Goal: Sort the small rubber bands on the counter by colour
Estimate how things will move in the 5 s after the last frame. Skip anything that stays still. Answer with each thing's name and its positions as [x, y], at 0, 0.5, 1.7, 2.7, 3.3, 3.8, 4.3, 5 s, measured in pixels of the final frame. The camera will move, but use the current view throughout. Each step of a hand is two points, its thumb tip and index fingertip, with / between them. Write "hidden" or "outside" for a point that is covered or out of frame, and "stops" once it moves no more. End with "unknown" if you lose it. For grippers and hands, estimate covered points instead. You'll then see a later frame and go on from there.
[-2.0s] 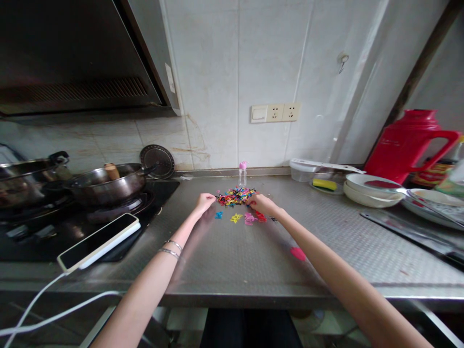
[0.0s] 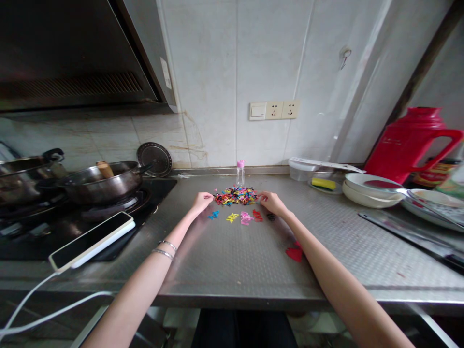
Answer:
left hand: [213, 199]/[215, 198] [225, 200]/[225, 200] [220, 205]/[220, 205] [213, 206]/[212, 209] [213, 206]/[213, 208] [213, 205]/[213, 207] [214, 204]/[215, 206] [225, 205]/[224, 206]
right hand: [262, 200]/[257, 198] [255, 200]/[250, 195] [261, 201]/[259, 199] [257, 201]/[257, 202] [258, 201]/[256, 200] [258, 201]/[258, 200] [258, 207]/[255, 209] [260, 203]/[258, 204]

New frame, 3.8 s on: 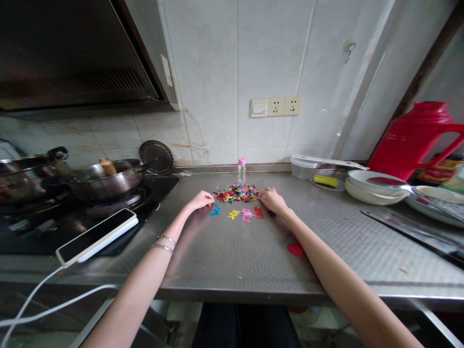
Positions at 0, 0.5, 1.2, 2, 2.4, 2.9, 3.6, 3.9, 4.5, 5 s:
left hand: [214, 202]/[214, 204] [216, 201]/[216, 203] [226, 202]/[225, 203] [222, 195]/[223, 196] [222, 195]/[223, 196] [235, 198]/[235, 199] [234, 204]/[235, 205] [234, 207]/[235, 207] [228, 208]/[229, 211] [224, 201]/[225, 203]
right hand: [259, 198]/[259, 197] [259, 204]/[256, 206] [261, 200]/[260, 201] [259, 197]/[257, 198] [256, 198]/[253, 195] [239, 203]/[241, 201] [242, 200]/[242, 200] [243, 200]/[242, 200] [240, 207]/[240, 207] [252, 197]/[251, 197]

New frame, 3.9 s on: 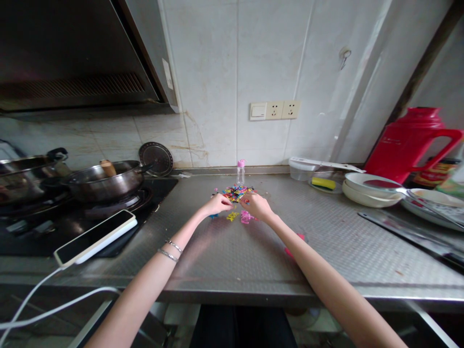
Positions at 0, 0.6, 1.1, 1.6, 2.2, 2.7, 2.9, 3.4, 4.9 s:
left hand: [233, 208]/[233, 209] [226, 210]/[228, 212] [223, 203]/[224, 205] [215, 197]/[217, 198] [215, 198]/[217, 199] [217, 199]/[218, 201] [217, 199]/[218, 201] [223, 206]/[223, 200] [221, 202]/[221, 204]
right hand: [241, 201]/[241, 202] [239, 209]/[238, 209] [251, 199]/[250, 199] [256, 202]/[256, 201] [252, 199]/[251, 200] [235, 209]/[233, 208] [237, 204]/[236, 204] [243, 197]/[241, 198] [257, 194]/[255, 194]

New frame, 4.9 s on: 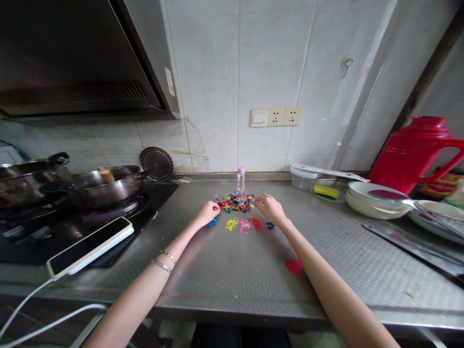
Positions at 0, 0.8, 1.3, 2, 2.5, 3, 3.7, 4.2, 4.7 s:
black rubber band: [220, 210] [272, 225] [263, 222] [263, 222] [263, 222] [263, 221] [267, 218] stops
pink rubber band: hidden hidden hidden hidden hidden hidden hidden [213, 200] [244, 222]
left hand: [220, 210]/[221, 212] [270, 226]/[271, 225] [240, 201]/[240, 200] [211, 200]/[212, 201] [212, 203]/[213, 205] [209, 202]/[211, 205] [214, 206]/[211, 206] [213, 200]/[212, 201] [243, 224]/[244, 224]
right hand: [257, 202]/[255, 203] [263, 195]/[260, 195] [261, 204]/[257, 204] [262, 201]/[261, 203] [257, 213]/[252, 215] [266, 221]/[264, 220] [271, 213]/[271, 212] [268, 206]/[265, 208] [256, 205]/[252, 204]

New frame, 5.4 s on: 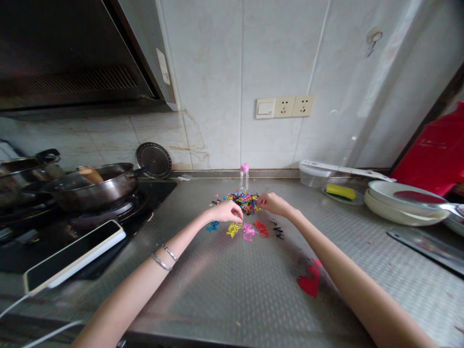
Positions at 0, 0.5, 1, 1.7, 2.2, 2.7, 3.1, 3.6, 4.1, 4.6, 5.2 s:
blue rubber band: hidden hidden hidden [230, 210] [220, 208] [212, 221] hidden hidden hidden hidden hidden
left hand: [242, 223]/[242, 222] [226, 206]/[227, 207] [224, 211]/[227, 211] [229, 214]/[229, 216] [221, 210]/[221, 211] [211, 222]/[212, 223] [211, 217]/[209, 220] [210, 213]/[209, 216] [233, 205]/[231, 204] [249, 206]/[250, 205] [251, 207]/[252, 207]
right hand: [261, 205]/[258, 207] [252, 203]/[251, 205] [241, 215]/[238, 218] [254, 206]/[250, 208] [259, 210]/[256, 212] [259, 211]/[256, 213] [259, 210]/[256, 212] [262, 203]/[260, 206] stops

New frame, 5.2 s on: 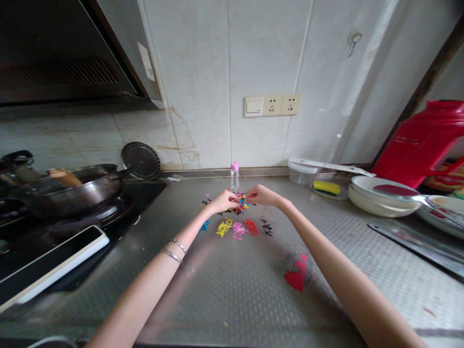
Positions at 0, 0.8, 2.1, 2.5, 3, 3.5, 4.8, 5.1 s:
yellow rubber band: hidden [250, 202] [227, 219] hidden hidden hidden hidden hidden
left hand: [240, 206]/[242, 206] [207, 211]/[208, 214] [199, 211]/[200, 211] [201, 206]/[201, 205] [201, 205]/[201, 206] [213, 208]/[212, 211] [210, 211]/[208, 211] [209, 211]/[208, 212]
right hand: [249, 200]/[247, 203] [256, 204]/[256, 207] [233, 217]/[230, 220] [235, 212]/[230, 213] [248, 202]/[245, 202] [255, 207]/[249, 206] [254, 216]/[248, 216] [254, 212]/[249, 214]

